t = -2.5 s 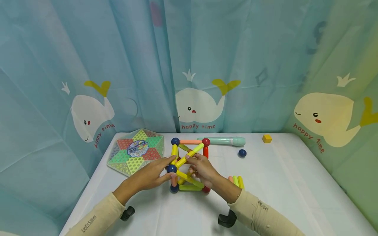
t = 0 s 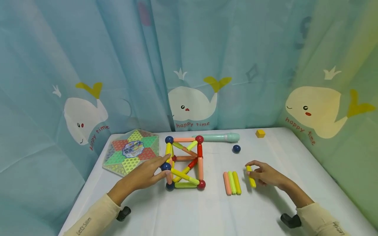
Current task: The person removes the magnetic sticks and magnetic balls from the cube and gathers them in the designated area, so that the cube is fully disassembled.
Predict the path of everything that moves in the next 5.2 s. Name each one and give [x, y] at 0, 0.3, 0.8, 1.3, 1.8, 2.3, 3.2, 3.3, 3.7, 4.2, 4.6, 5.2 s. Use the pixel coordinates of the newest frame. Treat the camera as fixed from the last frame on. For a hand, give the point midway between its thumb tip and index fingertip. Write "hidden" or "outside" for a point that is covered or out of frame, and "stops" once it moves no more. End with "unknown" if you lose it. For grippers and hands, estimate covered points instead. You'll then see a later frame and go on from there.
long yellow magnetic stick: [251, 176] [246, 179] [243, 182] [242, 182] stops
short lime-green magnetic stick: [193, 145] [193, 145] [193, 145] [193, 145] [193, 145] [193, 145] [192, 146] [195, 147] [203, 152] [241, 157] [259, 164] [257, 164]
right hand: [252, 170] [248, 174] [247, 177] [245, 176] [243, 163] [205, 152] [194, 151] [194, 151] [203, 155] [244, 157] [261, 165] [263, 166]

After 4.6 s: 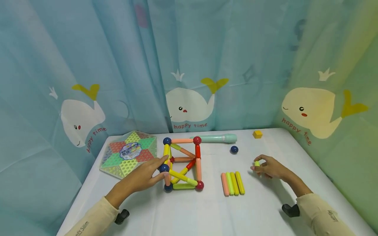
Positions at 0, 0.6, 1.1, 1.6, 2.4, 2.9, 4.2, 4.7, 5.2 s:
right hand: [259, 165] [261, 167] [260, 165] [260, 164] [261, 165] [261, 167] [195, 182] stops

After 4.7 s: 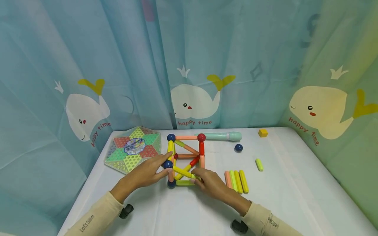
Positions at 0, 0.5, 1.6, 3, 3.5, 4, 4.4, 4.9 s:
short lime-green magnetic stick: [196, 178] [195, 177] [235, 164] [264, 163] stops
right hand: [198, 178] [198, 178] [240, 166] [266, 165] [265, 164] [265, 164] [241, 157] [183, 171]

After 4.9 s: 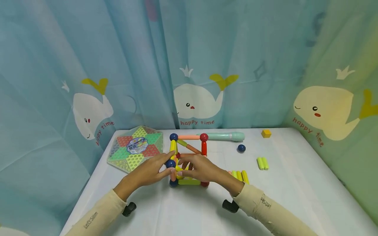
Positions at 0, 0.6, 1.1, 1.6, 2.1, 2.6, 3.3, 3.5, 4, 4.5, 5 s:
long yellow magnetic stick: [179, 170] [180, 171] [195, 178] [251, 177] [257, 183] [251, 182] stops
left hand: [182, 161] [182, 162] [182, 161] [182, 161] [182, 161] [182, 160] [182, 160] [182, 160] [180, 156] [176, 134] [183, 133]
right hand: [185, 170] [183, 172] [193, 171] [251, 170] [259, 176] [258, 182] [257, 182] [258, 182] [257, 176] [230, 166] [184, 162]

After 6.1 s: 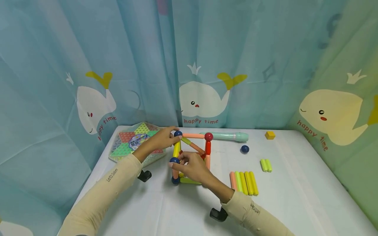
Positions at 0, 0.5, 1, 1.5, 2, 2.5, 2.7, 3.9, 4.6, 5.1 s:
dark blue magnetic ball: [174, 162] [175, 162] [176, 163] [186, 164] [242, 157] [254, 149] stops
right hand: [180, 165] [180, 165] [180, 164] [190, 166] [247, 158] [260, 149] [260, 150] [250, 142] [186, 150] [182, 152]

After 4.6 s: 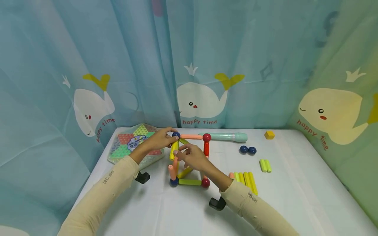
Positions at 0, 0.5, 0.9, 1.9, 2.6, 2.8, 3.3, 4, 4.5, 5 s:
long yellow magnetic stick: [174, 150] [174, 151] [177, 152] [264, 186] [259, 185] [259, 185] [259, 185] [259, 185] [259, 185] hidden
long pink magnetic stick: [172, 172] [172, 172] [172, 172] [172, 172] [172, 172] [172, 172] [172, 172] [173, 171] [178, 173] [226, 170]
right hand: [183, 151] [180, 153] [184, 156] [270, 183] [267, 183] [267, 179] [212, 170] [179, 175] [185, 180] [230, 167]

